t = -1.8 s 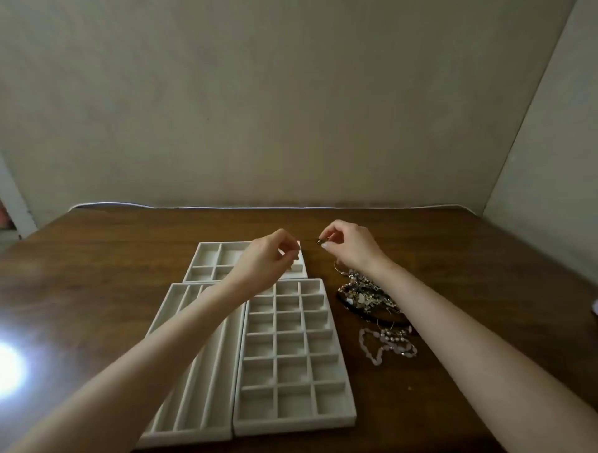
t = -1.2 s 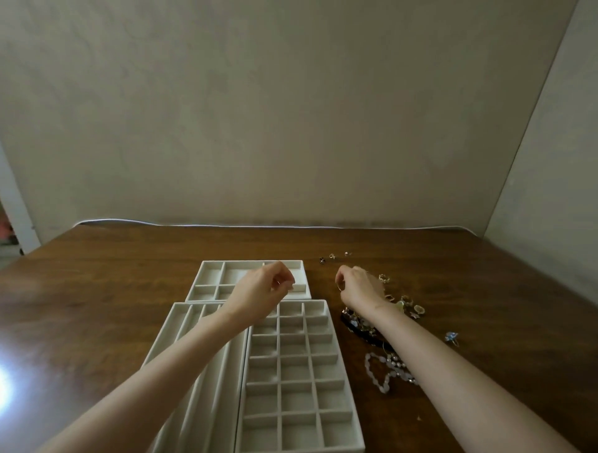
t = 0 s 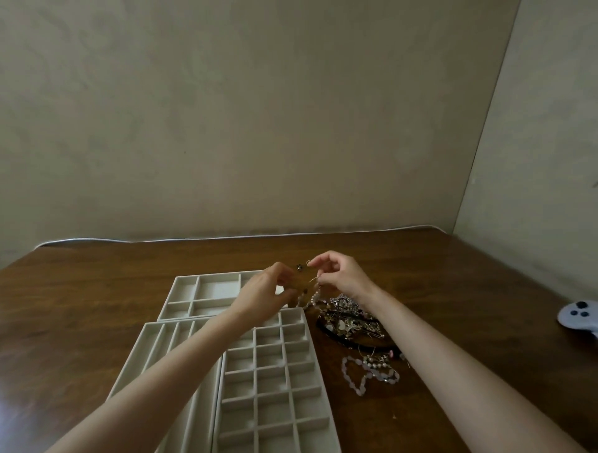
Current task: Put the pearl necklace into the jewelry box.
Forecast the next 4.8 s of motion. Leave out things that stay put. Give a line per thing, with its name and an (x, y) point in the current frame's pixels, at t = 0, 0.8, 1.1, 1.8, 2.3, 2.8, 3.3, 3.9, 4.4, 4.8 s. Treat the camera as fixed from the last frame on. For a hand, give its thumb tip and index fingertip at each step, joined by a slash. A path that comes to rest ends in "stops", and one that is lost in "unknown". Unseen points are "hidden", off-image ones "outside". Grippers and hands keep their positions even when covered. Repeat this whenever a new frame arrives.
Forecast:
pearl bracelet with charms: (313, 296) (309, 242) (289, 246) (263, 274) (260, 286) stops
pale pink bead necklace: (367, 375) (367, 375) (367, 375) (367, 375) (367, 375) (367, 375) (367, 375) (364, 374) (334, 313) (325, 282)
left hand: (297, 287)/(295, 272) (309, 258)/(328, 273) (278, 232)/(285, 237) (257, 271)/(254, 278) (248, 256)/(247, 256) (300, 279)/(301, 277) (336, 327)/(326, 316) (352, 385)/(358, 367) (335, 266)/(339, 275) (326, 258)/(320, 270)
right hand: (319, 282)/(310, 268) (313, 222)/(308, 210) (302, 237)/(298, 226) (273, 269)/(270, 263) (285, 259)/(284, 257) (333, 283)/(330, 280) (340, 321)/(340, 316) (350, 321)/(343, 316) (344, 268)/(337, 302) (337, 257)/(340, 267)

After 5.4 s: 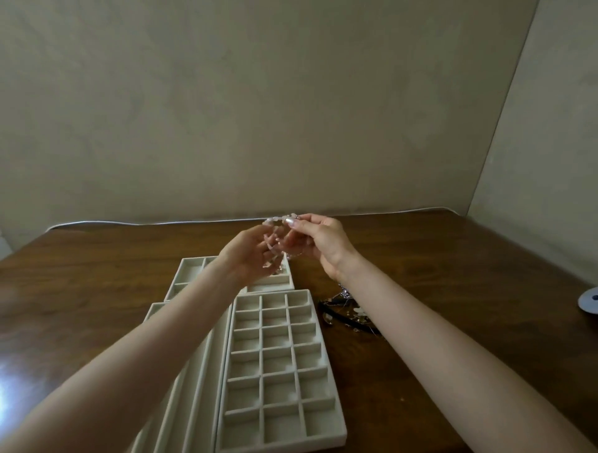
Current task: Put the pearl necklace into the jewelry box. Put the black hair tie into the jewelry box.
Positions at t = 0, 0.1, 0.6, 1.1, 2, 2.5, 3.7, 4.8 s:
pale pink bead necklace: (278, 238) (264, 233) (224, 229) (225, 264) (224, 271) (230, 270) stops
black band choker: (347, 315) (347, 315) (347, 315) (347, 315) (347, 315) (347, 315) (379, 319) (365, 258)
left hand: (276, 227)/(281, 233) (266, 220)/(272, 223) (222, 224)/(228, 222) (214, 261)/(215, 257) (210, 270)/(225, 274) (230, 257)/(243, 251) (356, 330)/(367, 293) (330, 274)/(342, 267)
right hand: (287, 226)/(286, 227) (281, 230)/(281, 227) (235, 233)/(235, 232) (234, 258)/(237, 260) (244, 266)/(233, 267) (285, 259)/(266, 261) (381, 292)/(374, 282) (380, 223)/(375, 240)

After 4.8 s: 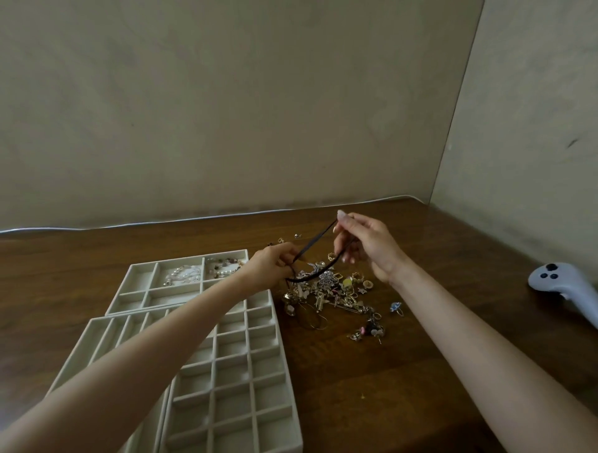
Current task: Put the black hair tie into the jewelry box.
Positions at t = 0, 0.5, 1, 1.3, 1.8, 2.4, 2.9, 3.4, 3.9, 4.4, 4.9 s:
black band choker: (320, 254) (330, 221) (326, 238) (310, 267) (308, 286) stops
thin gold chain necklace: (304, 301) (304, 270) (296, 246) (295, 246) (291, 204) (283, 248) (246, 234) (119, 292) (29, 380) (16, 416) outside
left hand: (293, 270)/(305, 262) (297, 260)/(301, 264) (289, 216)/(292, 230) (300, 199)/(308, 207) (282, 182)/(289, 162) (275, 229)/(280, 240) (216, 209)/(218, 212) (70, 313)/(60, 308) (16, 452)/outside outside outside
right hand: (339, 215)/(335, 233) (352, 182)/(330, 189) (337, 202)/(320, 209) (316, 253)/(308, 235) (303, 247)/(300, 246) (312, 231)/(309, 245) (295, 244)/(293, 241) (230, 247)/(225, 245) (116, 292)/(113, 288) (116, 312)/(100, 314) (143, 270)/(119, 277)

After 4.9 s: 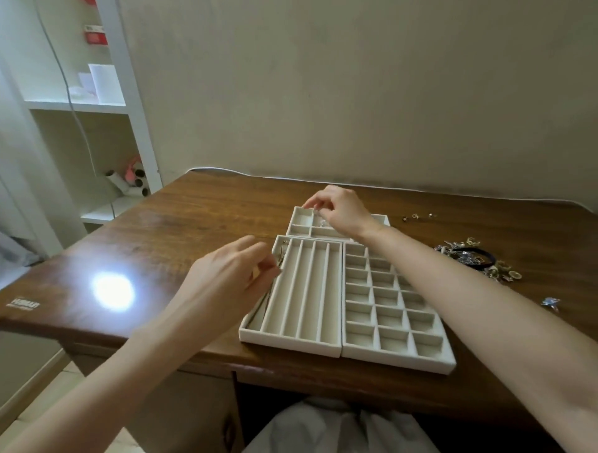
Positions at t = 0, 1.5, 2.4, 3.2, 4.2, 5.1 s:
black band choker: (472, 258) (467, 207) (296, 244) (307, 258) (323, 276) (315, 296)
left hand: (280, 269)/(273, 273) (447, 231)/(414, 183) (284, 246)/(278, 245) (310, 284)/(302, 278) (340, 289)/(326, 291) (322, 300)/(330, 279)
right hand: (323, 208)/(306, 209) (462, 179)/(452, 157) (314, 231)/(306, 222) (314, 235)/(304, 228) (319, 240)/(309, 230) (324, 233)/(321, 220)

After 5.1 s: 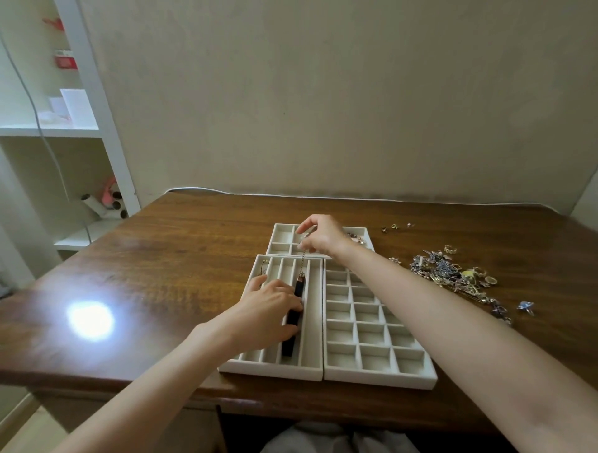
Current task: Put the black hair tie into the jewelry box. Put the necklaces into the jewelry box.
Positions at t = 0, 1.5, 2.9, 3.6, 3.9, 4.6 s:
small-pearl chain necklace: (394, 261) (399, 262) (425, 206) (395, 216) (387, 214) (356, 212)
left hand: (302, 320)/(310, 297) (405, 259)/(404, 255) (417, 202)/(409, 205) (397, 188)/(399, 177) (378, 192)/(381, 173) (342, 194)/(350, 203)
right hand: (303, 249)/(300, 236) (445, 267)/(436, 262) (440, 200)/(440, 200) (405, 208)/(398, 197) (388, 198)/(380, 206) (368, 228)/(358, 209)

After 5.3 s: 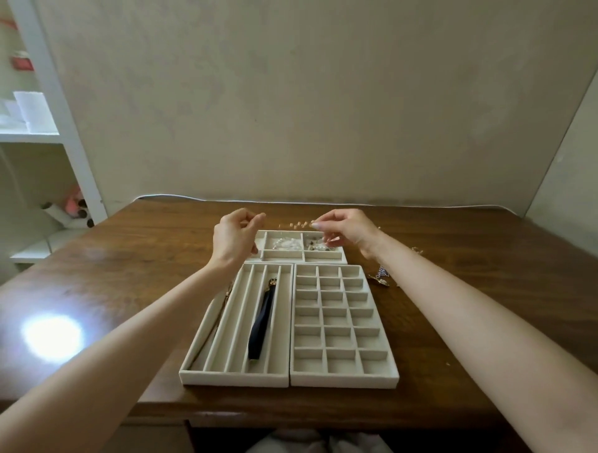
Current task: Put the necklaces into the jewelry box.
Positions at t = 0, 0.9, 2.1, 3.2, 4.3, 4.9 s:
small-pearl chain necklace: (292, 229) (263, 222) (252, 292) (255, 284) hidden hidden
silver chain necklace: (385, 268) (385, 268) (385, 268) (385, 268) (385, 243) (389, 203)
left hand: (263, 214)/(262, 227) (247, 260)/(242, 264) (252, 318)/(251, 314) (374, 263)/(369, 260) (380, 214)/(378, 219) (360, 227)/(355, 233)
right hand: (316, 228)/(315, 226) (291, 187)/(289, 189) (264, 264)/(253, 260) (385, 255)/(378, 251) (381, 248)/(377, 241) (411, 185)/(390, 185)

